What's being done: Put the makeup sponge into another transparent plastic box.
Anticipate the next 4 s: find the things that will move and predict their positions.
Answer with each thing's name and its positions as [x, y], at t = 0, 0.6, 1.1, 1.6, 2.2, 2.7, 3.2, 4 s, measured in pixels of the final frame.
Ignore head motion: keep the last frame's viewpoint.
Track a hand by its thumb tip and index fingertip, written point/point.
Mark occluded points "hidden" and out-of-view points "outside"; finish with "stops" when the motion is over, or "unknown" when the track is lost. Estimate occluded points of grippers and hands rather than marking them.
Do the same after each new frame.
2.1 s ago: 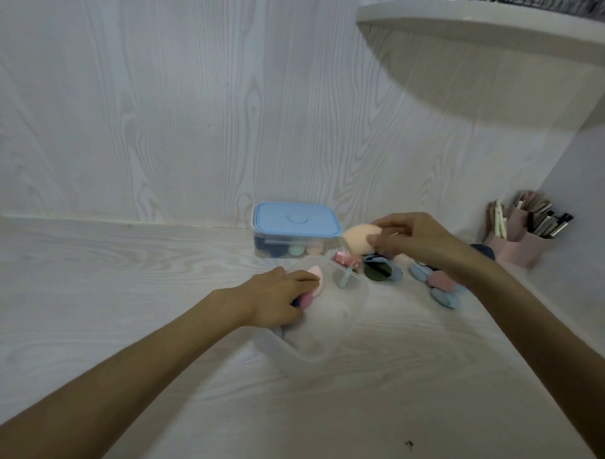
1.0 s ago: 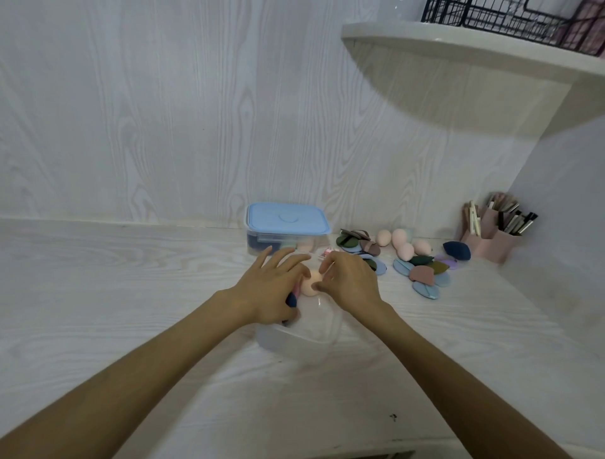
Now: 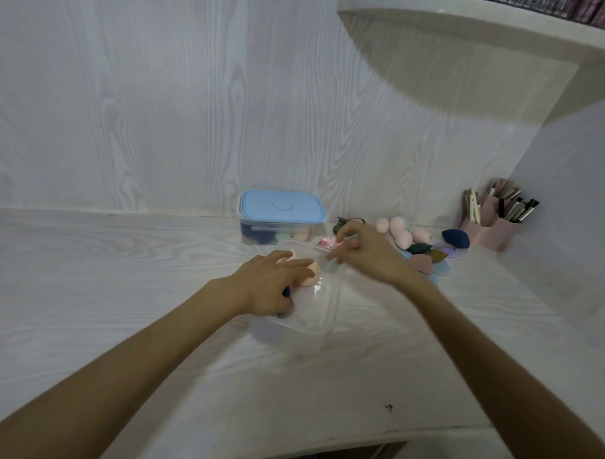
peach makeup sponge: [309, 274] [305, 269] [305, 264] [307, 264] [308, 264] [306, 264] [304, 265] [302, 261]
pale pink makeup sponge: [404, 239] [401, 236] [318, 278] [298, 280] [299, 283] [297, 285] [296, 284] [294, 281]
left hand: [289, 297]/[317, 269] [290, 293]/[312, 263] [286, 295]/[311, 260] [292, 292]/[311, 261] [291, 287]/[297, 271] [285, 284]/[302, 278] [284, 284]/[305, 272] [288, 280]/[308, 260]
right hand: [338, 259]/[338, 247] [403, 241]/[416, 239] [318, 277]/[326, 258] [291, 282]/[307, 276] [307, 283]/[316, 267] [299, 271]/[308, 254] [313, 263]/[315, 244] [372, 229]/[387, 221]

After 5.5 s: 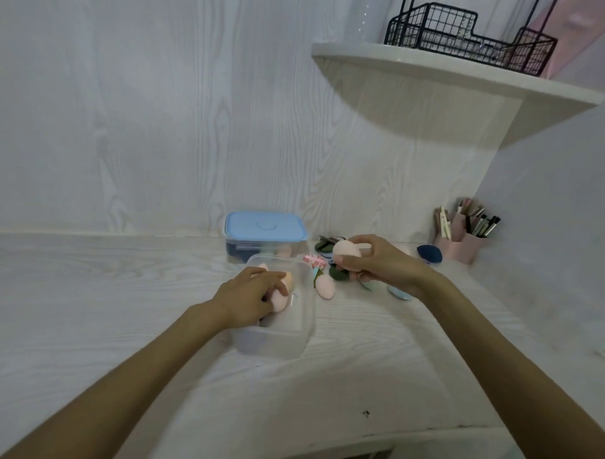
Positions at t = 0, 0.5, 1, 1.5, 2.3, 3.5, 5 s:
pale pink makeup sponge: [325, 286] [324, 286] [323, 287] [322, 287] [277, 320] [274, 337] [274, 337]
pale pink makeup sponge: [346, 253] [286, 311] [279, 316] [277, 319] hidden hidden hidden
mint green makeup sponge: [364, 282] [368, 276] [368, 276] [368, 276] [368, 276] [368, 276] [290, 325]
left hand: [270, 300]/[288, 285] [269, 296]/[285, 277] [278, 292]/[286, 287] [279, 303]/[286, 281] [278, 307]/[285, 272] [281, 307]/[287, 283] [281, 307]/[288, 272]
right hand: [334, 258]/[338, 251] [280, 318]/[286, 291] [283, 310]/[296, 297] [318, 295]/[325, 282] [271, 324]/[281, 315] [331, 267]/[317, 272] [293, 326]/[286, 312]

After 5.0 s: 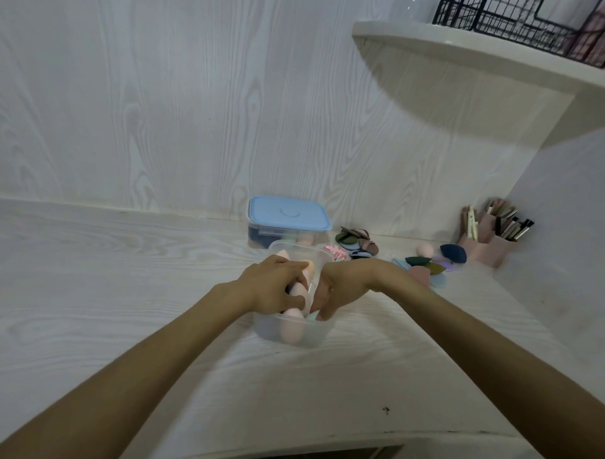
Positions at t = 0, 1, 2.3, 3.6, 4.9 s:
clear plastic tub: [294, 297] [299, 295] [295, 299] [330, 315] [353, 313]
pale pink makeup sponge: [299, 292] [300, 297] [298, 295] [336, 313] [354, 312]
mint green makeup sponge: [313, 315] [371, 325] stops
pale pink makeup sponge: [425, 251] [418, 250] [323, 290] [386, 312] [386, 312]
navy makeup sponge: [453, 253] [453, 253] [453, 253] [453, 253] [399, 252]
left hand: [304, 296]/[312, 261] [309, 300]/[316, 264] [305, 298]/[309, 272] [336, 320]/[352, 315] [358, 319]/[369, 308]
right hand: [316, 316]/[309, 302] [419, 247]/[425, 242] [317, 289]/[314, 271] [410, 273]/[401, 275] [397, 257]/[393, 248]

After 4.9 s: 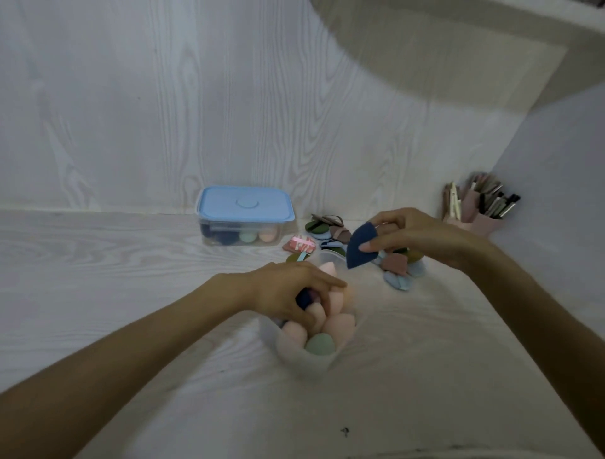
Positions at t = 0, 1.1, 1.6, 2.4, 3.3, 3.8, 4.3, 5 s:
clear plastic tub: [313, 317] [320, 308] [273, 295] [275, 297] [283, 303] [279, 301] [275, 289] [219, 281]
pale pink makeup sponge: [315, 316] hidden hidden hidden hidden hidden [204, 281] [204, 281]
navy makeup sponge: [362, 245] [350, 294] [298, 302] [295, 306] [295, 316] [294, 316] [248, 300] [248, 300]
left hand: [318, 324]/[332, 309] [326, 349]/[330, 314] [249, 267]/[272, 260] [306, 301]/[302, 294] [311, 299]/[307, 288] [303, 302]/[302, 297] [231, 258]/[234, 248] [183, 214]/[213, 185]
right hand: [361, 251]/[357, 239] [331, 296]/[358, 287] [307, 295]/[314, 302] [308, 304]/[307, 285] [312, 304]/[310, 289] [314, 298]/[307, 286] [337, 272]/[327, 275] [296, 231]/[286, 189]

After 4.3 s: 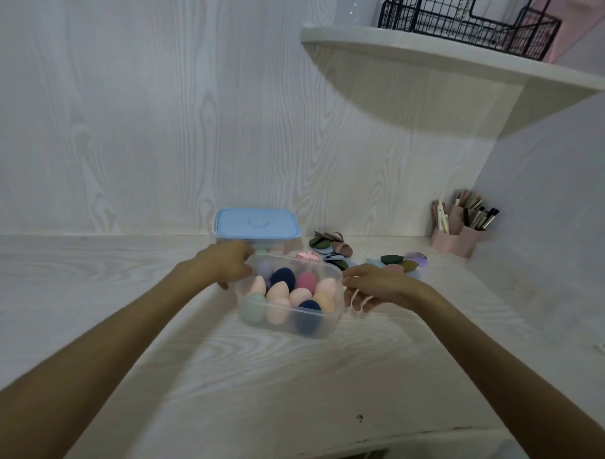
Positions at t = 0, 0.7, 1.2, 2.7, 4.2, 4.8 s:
clear plastic tub: [289, 296] [239, 290] [239, 290] [244, 303] [252, 185] [259, 215]
light blue lid: [257, 223] [256, 221] [257, 208] [244, 274] [253, 155] [260, 193]
left hand: [248, 271]/[250, 262] [204, 233]/[229, 207] [220, 189]/[226, 185] [205, 248]/[199, 247] [190, 161]/[200, 165] [215, 197]/[220, 202]
right hand: [343, 279]/[333, 283] [303, 246]/[292, 208] [296, 217]/[287, 192] [281, 257]/[276, 245] [308, 171]/[292, 167] [297, 198]/[290, 202]

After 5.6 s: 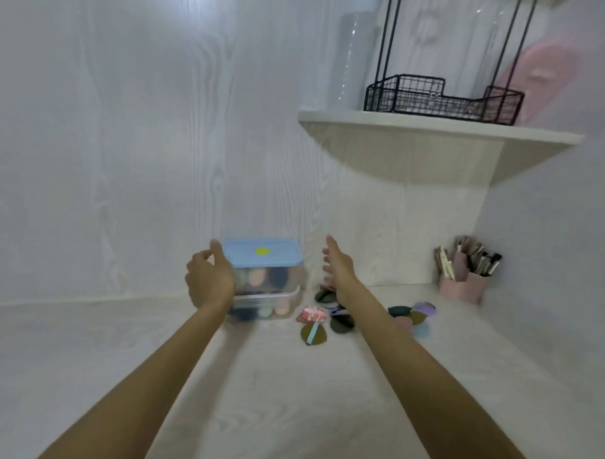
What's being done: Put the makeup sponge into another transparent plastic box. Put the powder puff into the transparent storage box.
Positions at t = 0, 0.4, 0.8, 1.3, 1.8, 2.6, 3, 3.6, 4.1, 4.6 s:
clear storage case with yellow handle: hidden hidden [591, 371] [552, 359] [328, 362] [245, 379] [241, 382] [243, 377] [256, 369] [257, 369]
left hand: [211, 242]/[211, 256] [459, 317]/[460, 321] [554, 357]/[552, 363] [471, 304]/[462, 320] [285, 353]/[279, 332] [193, 373]/[194, 368] [181, 363]/[193, 373] [189, 367]/[194, 367] [195, 418]/[197, 353] [195, 336]/[198, 327]
right hand: [329, 239]/[322, 255] [518, 332]/[501, 329] [585, 370]/outside outside [377, 388]/[379, 328] [285, 351]/[299, 331] [206, 389]/[217, 337] [203, 358]/[231, 343] [263, 277]/[259, 276] [315, 314]/[309, 313]

